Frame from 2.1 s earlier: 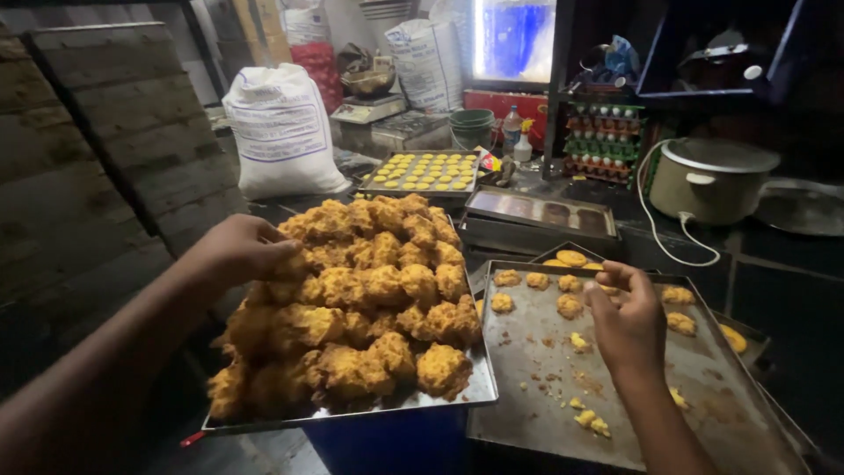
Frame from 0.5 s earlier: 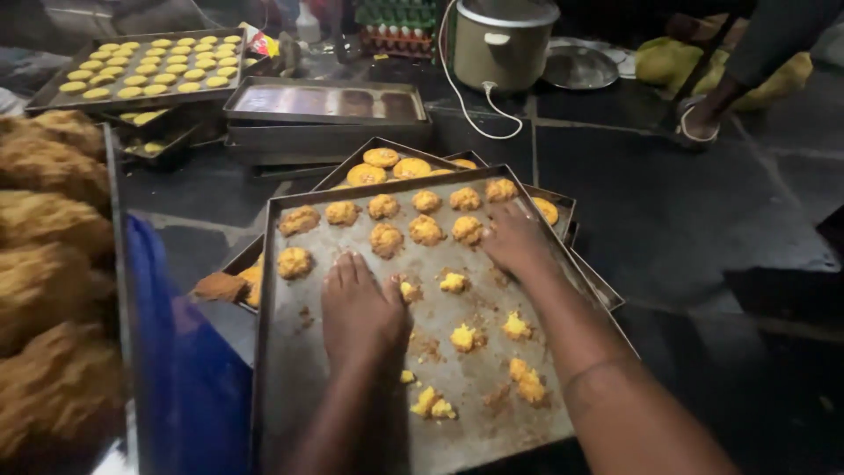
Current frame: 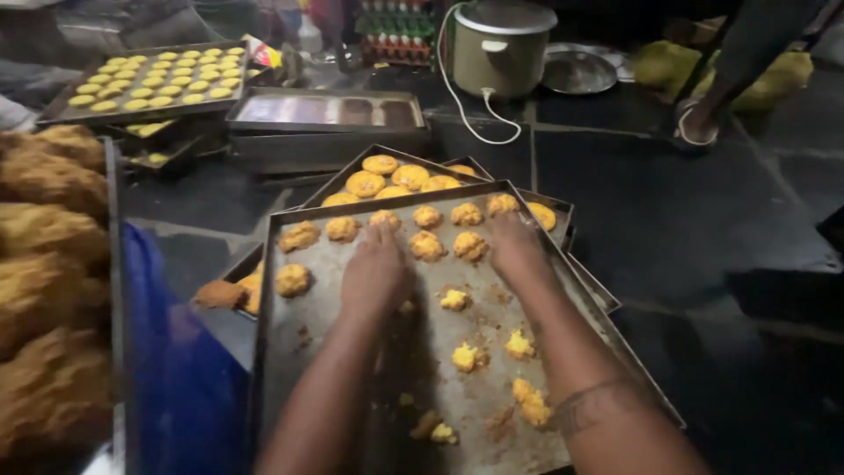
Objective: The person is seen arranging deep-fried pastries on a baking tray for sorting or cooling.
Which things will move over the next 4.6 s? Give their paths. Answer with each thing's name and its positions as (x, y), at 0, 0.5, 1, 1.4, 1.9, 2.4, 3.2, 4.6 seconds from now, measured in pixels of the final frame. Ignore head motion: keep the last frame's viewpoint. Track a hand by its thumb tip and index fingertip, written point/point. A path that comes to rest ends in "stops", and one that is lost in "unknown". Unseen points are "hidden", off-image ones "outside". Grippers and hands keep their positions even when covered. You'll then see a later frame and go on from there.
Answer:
golden lumpy pastry: hidden hidden hidden (464, 201) (274, 153) hidden hidden hidden
left hand: (403, 255)/(383, 226) (390, 257)/(382, 243) (387, 258)/(378, 240) (397, 235)/(394, 231) (221, 120)/(187, 99) outside outside unknown
right hand: (501, 242)/(493, 218) (489, 254)/(497, 223) (488, 238)/(486, 224) (446, 208)/(460, 191) (251, 170)/(308, 115) outside outside outside

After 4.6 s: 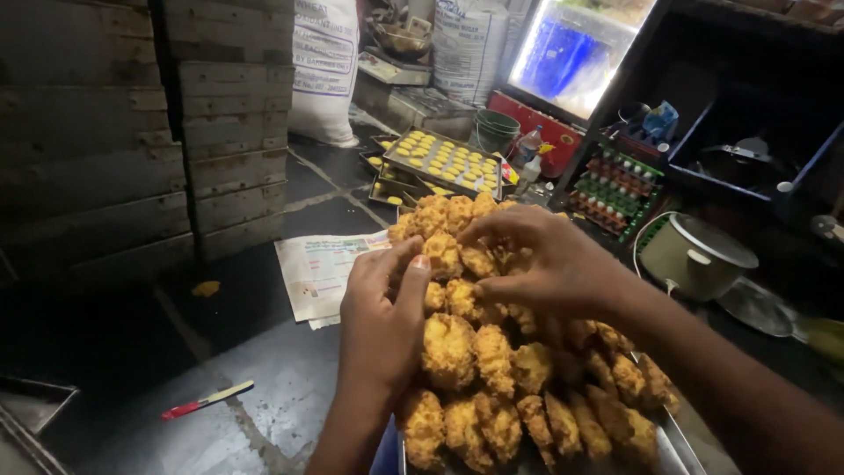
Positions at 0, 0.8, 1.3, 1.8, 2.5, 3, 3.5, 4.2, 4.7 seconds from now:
golden lumpy pastry: (477, 260) (493, 240) (530, 265) (496, 250) hidden hidden hidden hidden hidden
right hand: (479, 295)/(462, 241) (487, 263)/(473, 222) (535, 288)/(505, 259) (494, 280)/(490, 237) (772, 375)/(766, 359) (683, 426)/(700, 403) (692, 429)/(677, 399) (692, 428)/(688, 409) (683, 432)/(685, 412)

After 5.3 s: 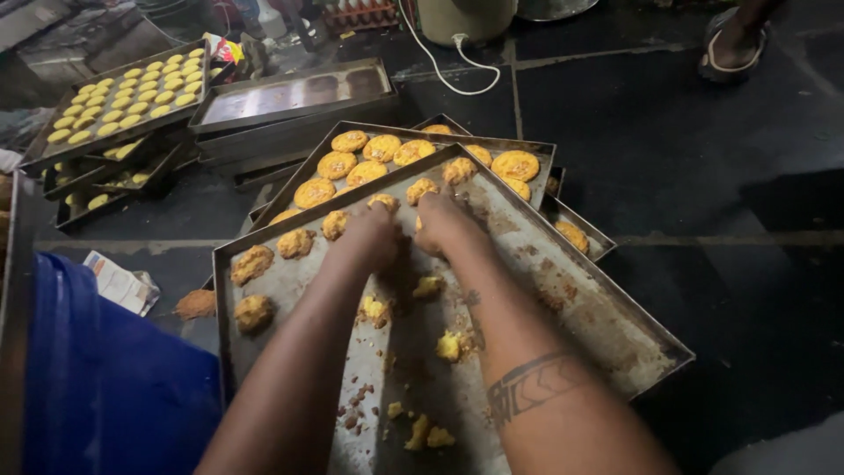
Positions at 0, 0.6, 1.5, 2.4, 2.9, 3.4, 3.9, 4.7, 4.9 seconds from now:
golden lumpy pastry: hidden (385, 233) (387, 242) hidden hidden hidden hidden (65, 211) outside
crumbly golden pastry: (421, 226) (423, 225) (412, 237) (423, 252) (440, 250) (440, 250) (440, 250) hidden hidden
golden lumpy pastry: (422, 191) (422, 191) (422, 191) (422, 191) (410, 203) (414, 219) (455, 215) hidden hidden
left hand: (391, 242)/(381, 218) (392, 251)/(381, 219) (387, 254)/(366, 226) (374, 250)/(358, 234) (371, 251)/(357, 236) (366, 256)/(350, 235) (361, 245)/(365, 242) outside outside
right hand: (421, 237)/(425, 215) (419, 246)/(424, 204) (415, 247)/(405, 227) (425, 263)/(405, 247) (400, 225)/(379, 191) (399, 224)/(396, 205) (422, 211)/(426, 187) (369, 288)/(373, 259) (361, 296)/(363, 263)

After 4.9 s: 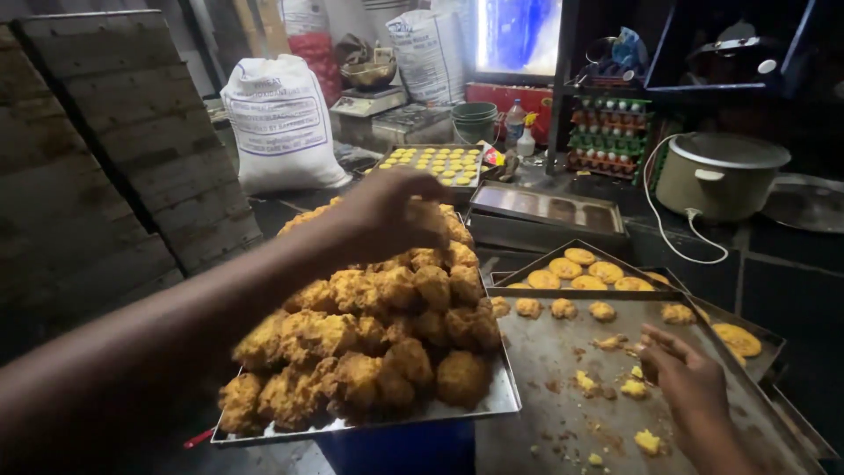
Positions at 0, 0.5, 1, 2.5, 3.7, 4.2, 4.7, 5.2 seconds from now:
golden lumpy pastry: (425, 218) (353, 246) hidden hidden hidden hidden hidden hidden
golden lumpy pastry: hidden hidden (583, 299) (392, 243) hidden hidden hidden hidden
left hand: (444, 248)/(450, 204) (356, 262)/(375, 220) (522, 269)/(509, 247) (398, 268)/(410, 230) (698, 369)/(678, 340) (534, 369)/(510, 341) (521, 344)/(496, 325) (521, 340)/(503, 323)
right hand: (644, 347)/(644, 331) (621, 354)/(626, 330) (574, 323)/(592, 275) (623, 319)/(626, 309) (684, 337)/(676, 332) (673, 347)/(670, 347) (610, 325)/(623, 295) (604, 321)/(597, 306)

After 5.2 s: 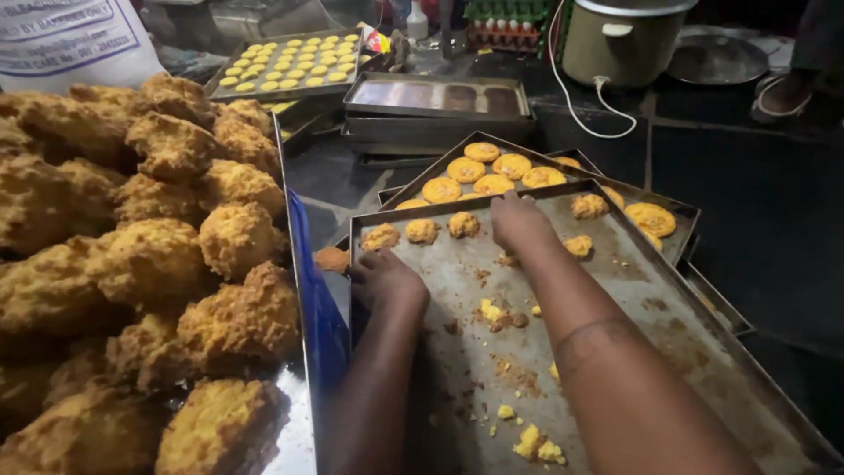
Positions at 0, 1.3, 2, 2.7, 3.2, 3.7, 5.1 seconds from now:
golden lumpy pastry: hidden hidden hidden (464, 244) (74, 262) outside outside
golden lumpy pastry: hidden (534, 280) (560, 262) (588, 275) (562, 277) (476, 264) (207, 211)
left hand: (402, 277)/(378, 257) (378, 270)/(358, 268) (423, 281)/(401, 272) (466, 189)/(403, 105) (129, 218)/(67, 136) (116, 244)/(24, 167) (79, 260)/(93, 175)
right hand: (503, 230)/(495, 211) (519, 294)/(536, 257) (539, 282)/(556, 246) (567, 284)/(597, 246) (538, 291)/(564, 251) (462, 279)/(489, 221) (184, 237)/(183, 185)

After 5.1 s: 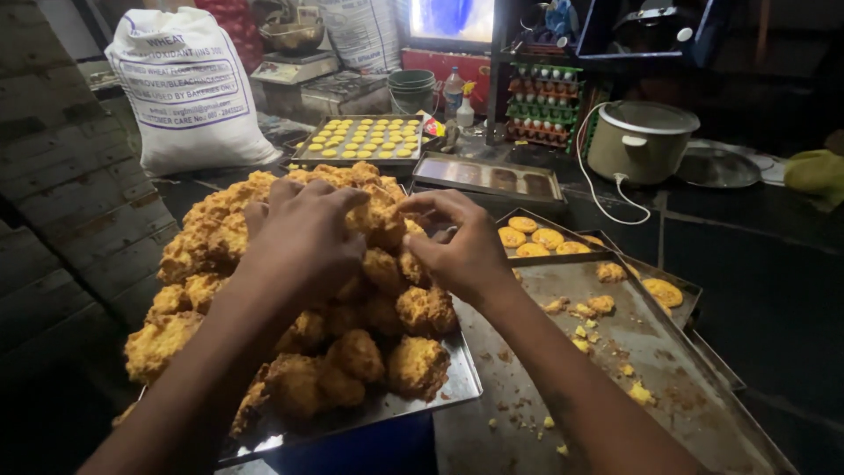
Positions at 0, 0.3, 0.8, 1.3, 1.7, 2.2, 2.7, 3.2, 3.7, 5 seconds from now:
golden lumpy pastry: (442, 283) (442, 283) (442, 283) (442, 283) (450, 268) (447, 281) (487, 288) (540, 297) (608, 279) hidden
golden lumpy pastry: (518, 280) (518, 280) (518, 280) (518, 280) (519, 265) (510, 275) (512, 292) (596, 294) hidden hidden
left hand: (360, 243)/(360, 201) (361, 242)/(369, 206) (520, 245)/(519, 186) (504, 318)/(484, 299) (485, 285)/(453, 257) (480, 282)/(464, 273) (494, 300)/(460, 285) (564, 292)/(505, 283) (660, 312)/(600, 211) (324, 381)/(326, 256)
right hand: (404, 239)/(403, 212) (394, 231)/(393, 211) (597, 281)/(599, 268) (593, 276)/(594, 268) (510, 276)/(520, 249) (503, 280)/(508, 262) (503, 299)/(515, 258) (577, 305)/(615, 271) (625, 269)/(641, 256) (351, 358)/(344, 302)

